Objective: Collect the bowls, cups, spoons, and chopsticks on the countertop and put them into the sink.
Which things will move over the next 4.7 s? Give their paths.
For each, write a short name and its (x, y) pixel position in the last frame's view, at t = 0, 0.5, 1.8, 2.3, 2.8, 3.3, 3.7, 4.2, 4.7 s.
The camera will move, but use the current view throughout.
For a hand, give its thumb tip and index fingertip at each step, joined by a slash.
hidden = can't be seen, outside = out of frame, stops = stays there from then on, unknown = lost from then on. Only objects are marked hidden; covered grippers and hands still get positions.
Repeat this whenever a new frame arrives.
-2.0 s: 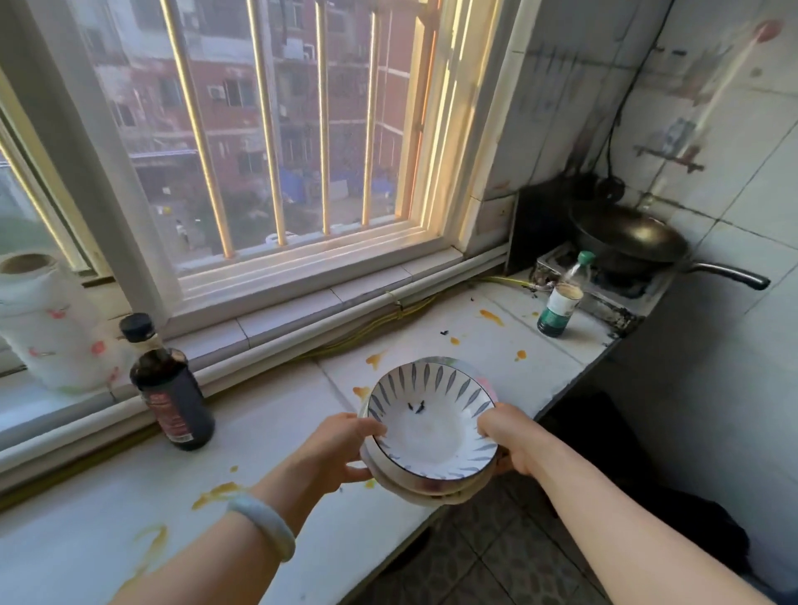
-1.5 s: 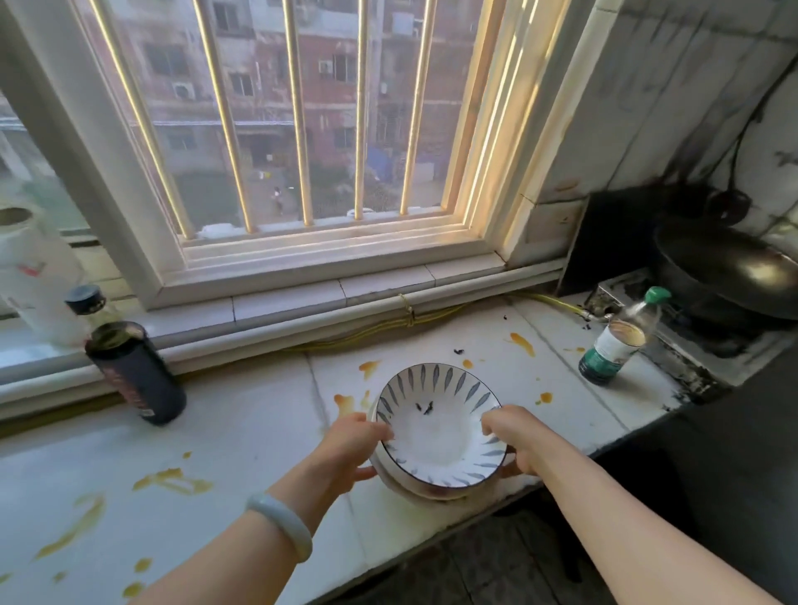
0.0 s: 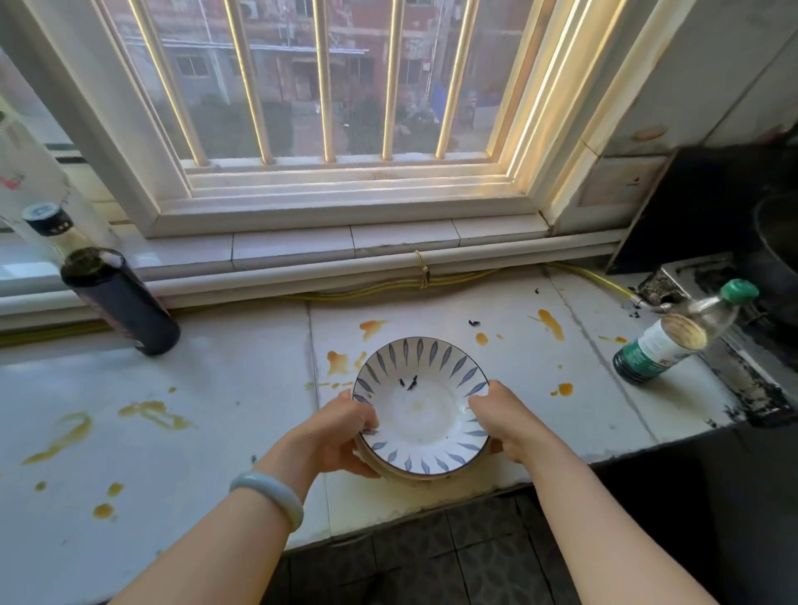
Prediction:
stack of bowls with blue-striped bowl on top: (421, 408) (415, 412) outside hidden hidden hidden hidden hidden hidden
left hand: (371, 430)/(378, 416) (364, 437)/(372, 415) outside unknown
right hand: (476, 401)/(467, 394) (467, 412)/(460, 394) outside unknown

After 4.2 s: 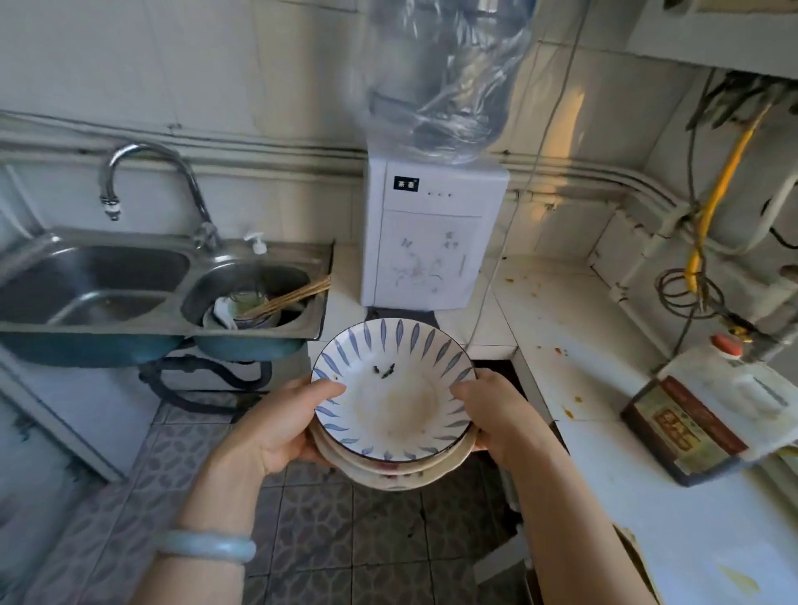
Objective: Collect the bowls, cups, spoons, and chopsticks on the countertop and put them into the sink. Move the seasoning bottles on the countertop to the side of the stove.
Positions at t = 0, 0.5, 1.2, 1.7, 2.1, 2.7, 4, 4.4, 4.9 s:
stack of bowls with blue-striped bowl on top: (393, 393) (316, 310) (191, 277) (71, 262) (76, 269) (114, 302) (108, 299) stops
white plate with pink floral rim: (393, 482) (331, 372) (222, 327) (98, 303) (98, 304) (128, 331) hidden hidden hidden
left hand: (343, 387)/(354, 387) (275, 318)/(285, 319) (152, 294)/(161, 298) (32, 275)/(40, 278) (43, 283)/(48, 279) (90, 306)/(92, 314) (92, 258)/(90, 260) (149, 234)/(152, 235) (257, 240)/(262, 237)
right hand: (458, 393)/(446, 384) (362, 302)/(351, 306) (239, 269)/(229, 271) (126, 260)/(116, 259) (115, 265)/(117, 265) (143, 299)/(139, 297) (141, 256)/(142, 256) (181, 231)/(185, 229) (285, 236)/(284, 233)

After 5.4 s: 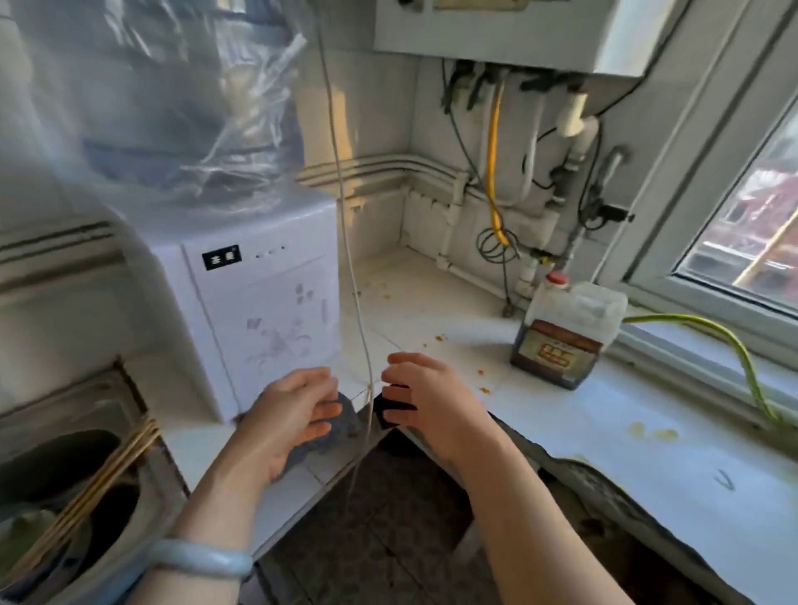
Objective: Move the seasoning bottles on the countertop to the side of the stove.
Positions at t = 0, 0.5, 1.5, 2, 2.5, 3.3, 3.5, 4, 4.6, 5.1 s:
large plastic jug with red cap: (567, 332) (567, 332) (567, 332) (567, 332) (557, 328) (558, 327) (557, 327) (582, 333) outside outside
left hand: (335, 381)/(336, 374) (470, 354)/(471, 354) (583, 315)/(592, 319) (610, 300)/(621, 302) (600, 275)/(608, 278) (607, 281)/(612, 280) (605, 282)/(609, 282) (647, 286)/(640, 295) outside outside
right hand: (386, 372)/(380, 361) (522, 357)/(517, 348) (636, 336)/(631, 327) (736, 371)/(727, 362) (761, 381)/(750, 373) (730, 384)/(721, 379) (740, 381)/(729, 375) outside outside outside

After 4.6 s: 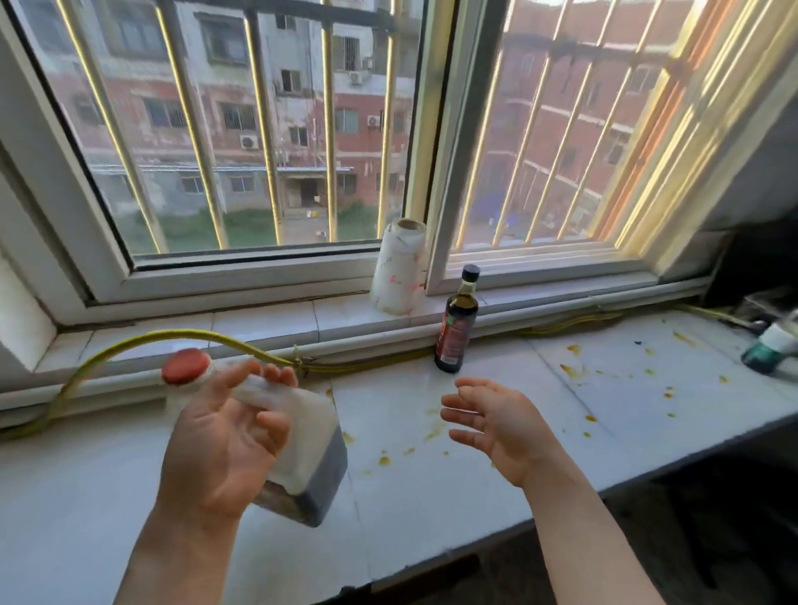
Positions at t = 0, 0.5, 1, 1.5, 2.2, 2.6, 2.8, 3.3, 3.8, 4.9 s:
large plastic jug with red cap: (268, 439) (372, 396) (390, 344) (503, 339) (725, 332) (723, 295) (729, 294) (734, 296) (724, 303) (714, 305)
dark sauce bottle with red label: (458, 324) (459, 324) (455, 328) (521, 334) (771, 315) outside outside outside outside outside
left hand: (257, 361)/(270, 356) (393, 308)/(387, 312) (424, 272)/(411, 284) (587, 267)/(540, 271) outside/(787, 278) (791, 264)/(780, 260) (792, 261)/(786, 258) (791, 265)/(792, 260) (786, 273)/(785, 268) (785, 268)/(785, 271)
right hand: (459, 394)/(452, 386) (471, 299)/(478, 297) (455, 288)/(462, 285) (541, 292)/(544, 292) (797, 271)/outside outside outside outside outside outside

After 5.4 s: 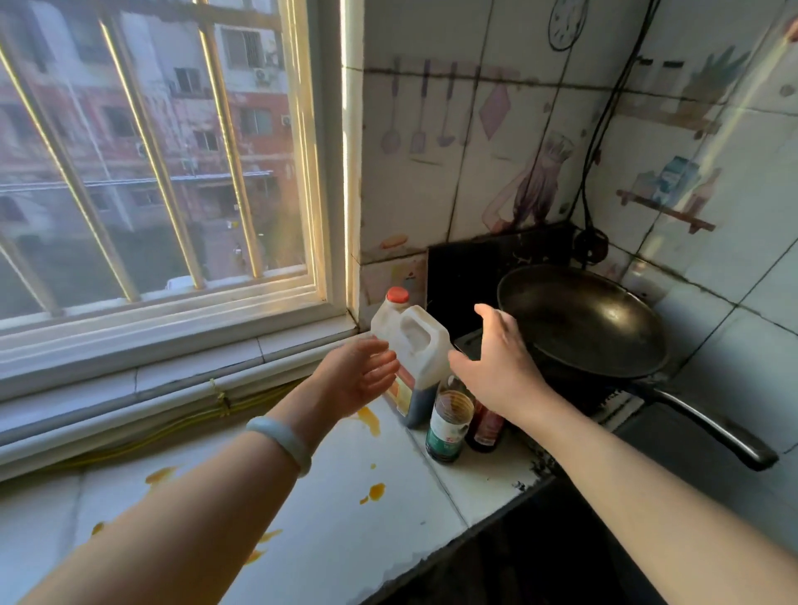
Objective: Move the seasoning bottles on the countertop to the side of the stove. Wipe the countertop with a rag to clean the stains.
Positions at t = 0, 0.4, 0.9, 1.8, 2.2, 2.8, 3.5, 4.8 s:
left hand: (389, 347)/(394, 349) (316, 410)/(320, 406) (191, 463)/(198, 453) outside outside unknown
right hand: (451, 346)/(478, 296) (374, 397)/(396, 344) (275, 433)/(309, 391) outside outside outside unknown

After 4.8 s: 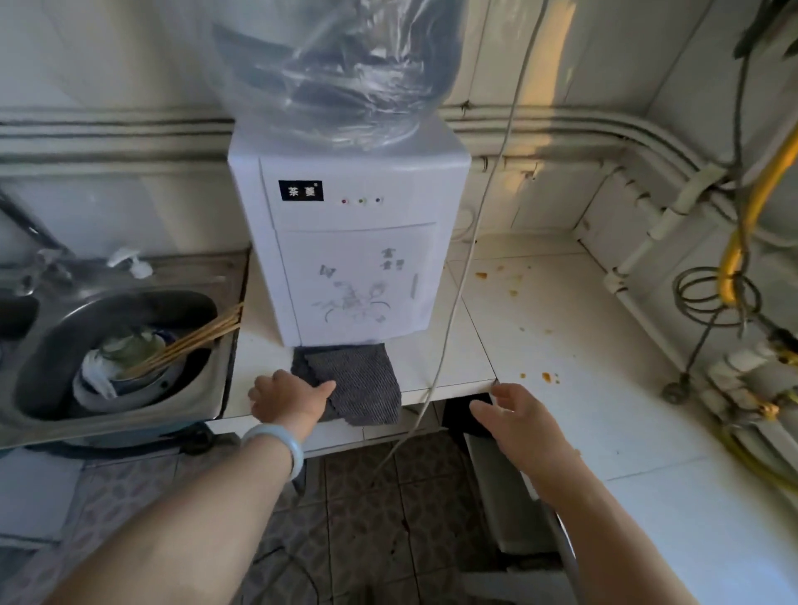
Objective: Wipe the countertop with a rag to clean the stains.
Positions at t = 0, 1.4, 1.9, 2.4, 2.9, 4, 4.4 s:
dark gray rag: (353, 380) (538, 373) (502, 340) (484, 296) (470, 277) (569, 337) (486, 277)
left hand: (331, 382)/(289, 391) (424, 365)/(426, 349) (433, 377)/(449, 337) (435, 365)/(459, 340) (470, 344)/(454, 347) (484, 342)/(485, 297) unknown
right hand: (474, 398)/(488, 383) (546, 362)/(539, 338) (506, 342)/(499, 321) (478, 292)/(482, 285) (469, 281)/(477, 268) (573, 354)/(575, 319) (489, 281)/(484, 262)

